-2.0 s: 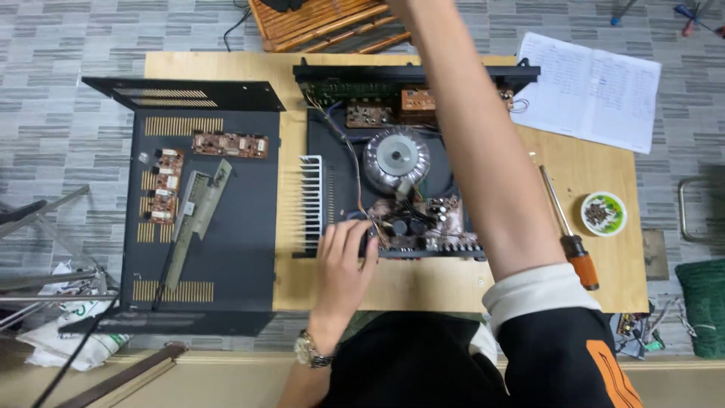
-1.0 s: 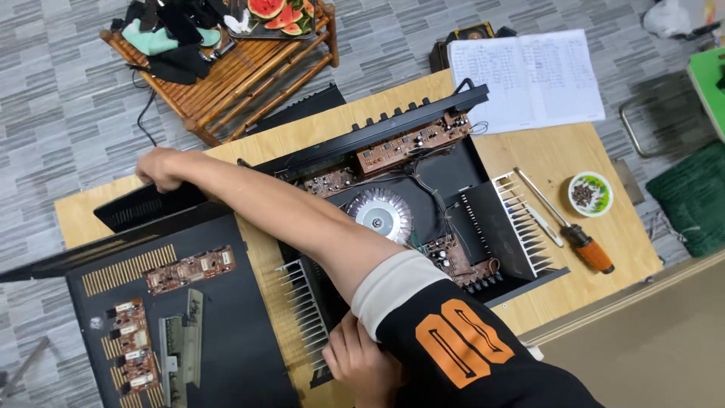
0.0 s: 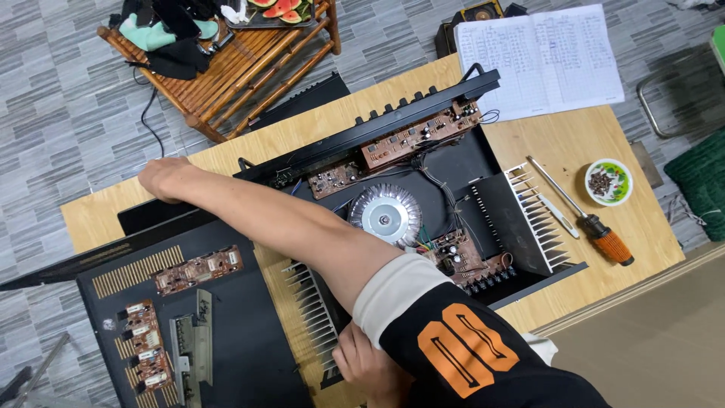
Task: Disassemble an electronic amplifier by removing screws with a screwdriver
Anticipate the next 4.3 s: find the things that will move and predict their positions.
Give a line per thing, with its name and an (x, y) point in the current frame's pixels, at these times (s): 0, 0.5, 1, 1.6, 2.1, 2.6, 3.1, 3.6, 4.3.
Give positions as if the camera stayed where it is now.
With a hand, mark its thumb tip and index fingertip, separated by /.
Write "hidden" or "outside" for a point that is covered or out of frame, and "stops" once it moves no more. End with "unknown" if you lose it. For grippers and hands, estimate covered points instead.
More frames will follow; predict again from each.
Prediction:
black smartphone: (154, 214) (169, 202) (169, 202) hidden hidden hidden hidden hidden hidden
orange-handled screwdriver: (580, 213) (580, 213) (580, 213) (590, 211) (596, 250) (550, 324) outside stops
left hand: (381, 328)/(370, 317) (387, 317)/(375, 300) (411, 317)/(398, 302) (409, 318)/(399, 309) (414, 338)/(410, 326) outside outside outside outside/(499, 406)
right hand: (169, 184)/(160, 190) (129, 176)/(143, 176) (642, 199)/(665, 186) (603, 238)/(622, 225) (623, 310)/(568, 292) outside/(461, 388) (588, 270)/(575, 270) (591, 243)/(584, 250) (585, 240)/(581, 246)

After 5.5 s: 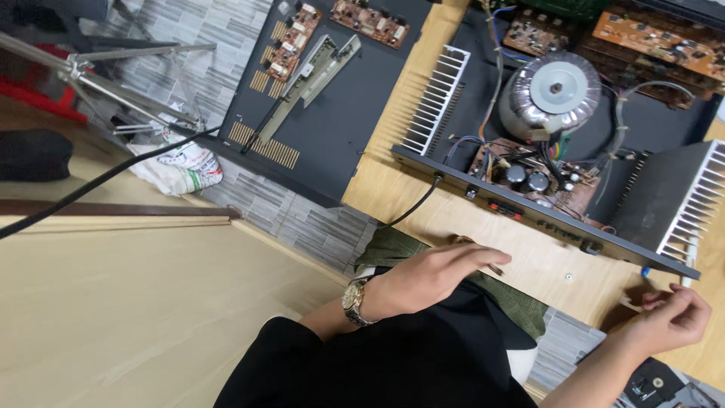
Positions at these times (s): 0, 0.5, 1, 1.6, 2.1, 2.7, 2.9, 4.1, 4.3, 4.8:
orange-handled screwdriver: (494, 269) (504, 280) (505, 275) (501, 312) (469, 285) (469, 286) (468, 286) outside outside (720, 285)
left hand: (468, 271)/(507, 259) (500, 285)/(497, 271) (480, 272)/(509, 274) (505, 302)/(500, 294) (378, 183)/(383, 175) (362, 165)/(372, 147) (360, 157)/(369, 145) (355, 155)/(351, 139) (354, 156)/(355, 144) (354, 156)/(356, 146)

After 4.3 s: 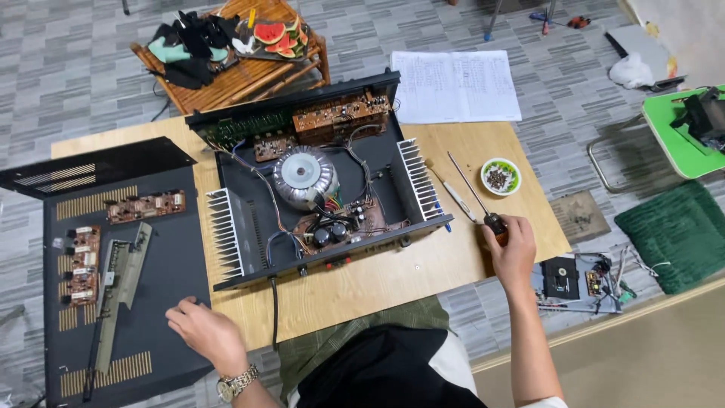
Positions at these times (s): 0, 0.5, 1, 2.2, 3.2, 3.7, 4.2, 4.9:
left hand: (200, 312)/(194, 303) (201, 312)/(197, 303) (202, 312)/(201, 303) (201, 314)/(198, 304) (199, 314)/(197, 305) (157, 310)/(158, 300) (259, 231)/(234, 217) (259, 240)/(232, 218)

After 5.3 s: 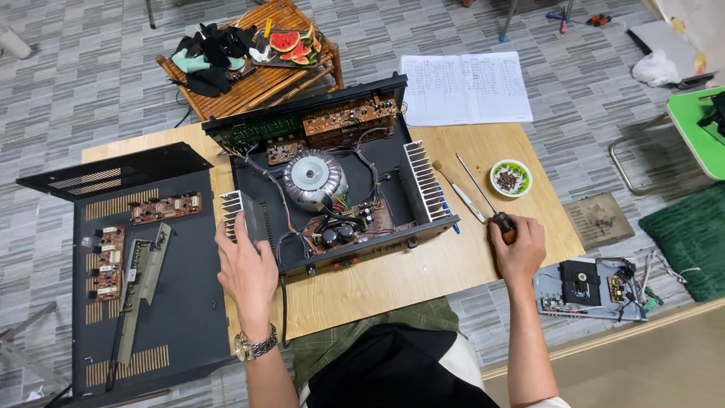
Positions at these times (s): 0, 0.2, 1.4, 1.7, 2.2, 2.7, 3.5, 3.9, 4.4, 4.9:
orange-handled screwdriver: (491, 207) (491, 206) (495, 199) (485, 194) (477, 195) (472, 195) (467, 186) (473, 189) (492, 212) (488, 213)
left hand: (258, 246)/(241, 215) (260, 243)/(243, 217) (238, 292)/(231, 282) (243, 290)/(235, 284) (245, 289)/(236, 284) (244, 287)/(237, 284) (244, 278)/(235, 276) (246, 278)/(234, 275) (244, 277)/(236, 278) (248, 278)/(242, 280)
right hand: (493, 223)/(508, 219) (494, 223)/(509, 219) (456, 230)/(472, 224) (450, 224)/(471, 221) (450, 223)/(466, 224) (449, 223)/(465, 223) (443, 213)/(459, 214) (450, 215)/(464, 217) (481, 227)/(475, 235) (481, 229)/(473, 236)

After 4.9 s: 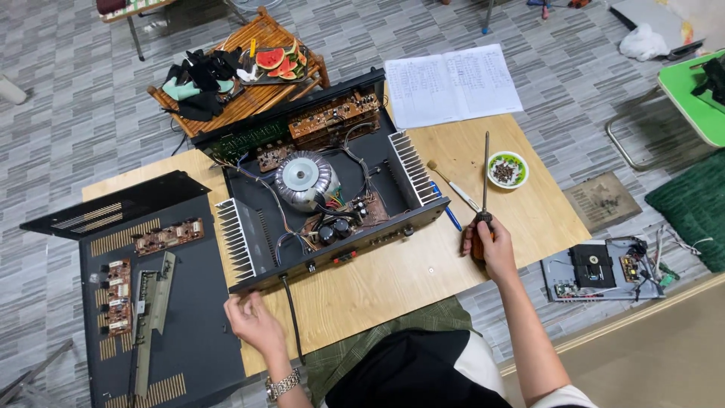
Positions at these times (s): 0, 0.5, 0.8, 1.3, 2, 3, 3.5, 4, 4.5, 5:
orange-handled screwdriver: (485, 204) (483, 202) (483, 203) (466, 245) (454, 308) (474, 282) stops
left hand: (254, 294)/(248, 296) (259, 293)/(256, 297) (260, 293)/(257, 298) (258, 312)/(246, 300) (442, 290)/(439, 293) (485, 339)/(478, 326) (504, 337)/(493, 328) stops
right hand: (479, 220)/(473, 228) (477, 220)/(471, 229) (480, 220)/(471, 228) (477, 253)/(451, 252) (457, 337)/(454, 317) (481, 292)/(469, 293) (480, 289)/(470, 289) (483, 290)/(470, 287) (487, 291)/(475, 289) (489, 292)/(476, 290)

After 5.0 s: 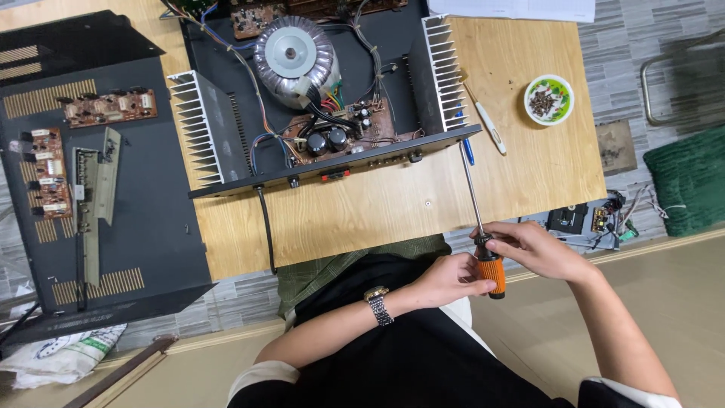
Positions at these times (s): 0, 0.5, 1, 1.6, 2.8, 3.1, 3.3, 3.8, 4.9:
left hand: (494, 286)/(484, 274) (495, 287)/(485, 276) (495, 286)/(485, 276) (500, 287)/(488, 273) (500, 282)/(495, 265) (499, 282)/(498, 267) (497, 282)/(497, 265) stops

